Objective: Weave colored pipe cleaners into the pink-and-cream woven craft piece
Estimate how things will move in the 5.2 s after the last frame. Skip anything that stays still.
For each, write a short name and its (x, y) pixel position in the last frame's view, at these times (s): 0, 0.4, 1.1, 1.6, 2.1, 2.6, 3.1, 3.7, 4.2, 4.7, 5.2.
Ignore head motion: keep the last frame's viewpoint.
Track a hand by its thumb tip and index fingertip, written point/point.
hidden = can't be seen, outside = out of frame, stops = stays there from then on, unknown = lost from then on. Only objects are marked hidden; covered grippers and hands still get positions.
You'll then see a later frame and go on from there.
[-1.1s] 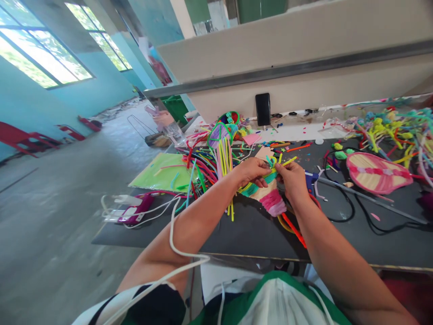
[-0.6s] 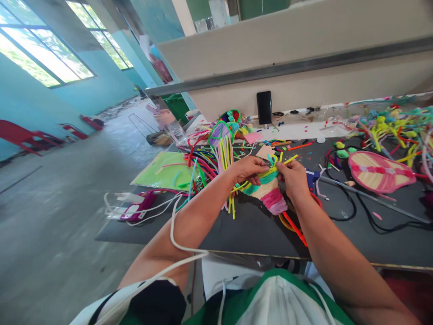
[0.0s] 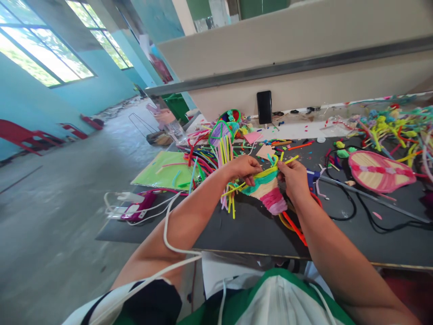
yellow pipe cleaner: (267, 172) (276, 167) (274, 165) (272, 166) (272, 168) (268, 164) (264, 164) (264, 166) (267, 166) (265, 168) (256, 176)
left hand: (266, 173)/(264, 173) (277, 168)/(274, 170) (273, 167)/(270, 170) (272, 168)/(268, 171) (274, 172)/(269, 175) (268, 169)/(267, 172) (265, 170)/(263, 172) (260, 167)/(261, 157) (258, 164)/(258, 162) (264, 168)/(263, 174) (272, 156)/(275, 159)
right hand: (279, 161)/(283, 167) (277, 162)/(281, 167) (278, 159)/(280, 168) (273, 164)/(276, 169) (268, 172)/(272, 172) (270, 169)/(267, 170) (264, 170)/(264, 170) (267, 170)/(265, 173) (269, 169)/(267, 172) stops

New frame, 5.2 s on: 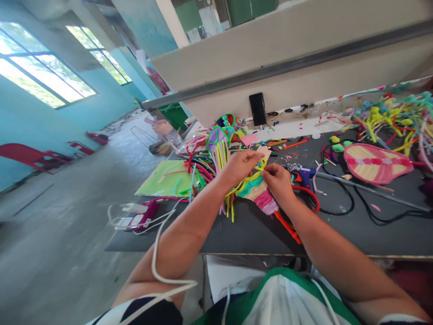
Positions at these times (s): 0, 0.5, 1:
left hand: (263, 158)/(266, 161) (262, 162)/(259, 162) (256, 173)/(264, 168)

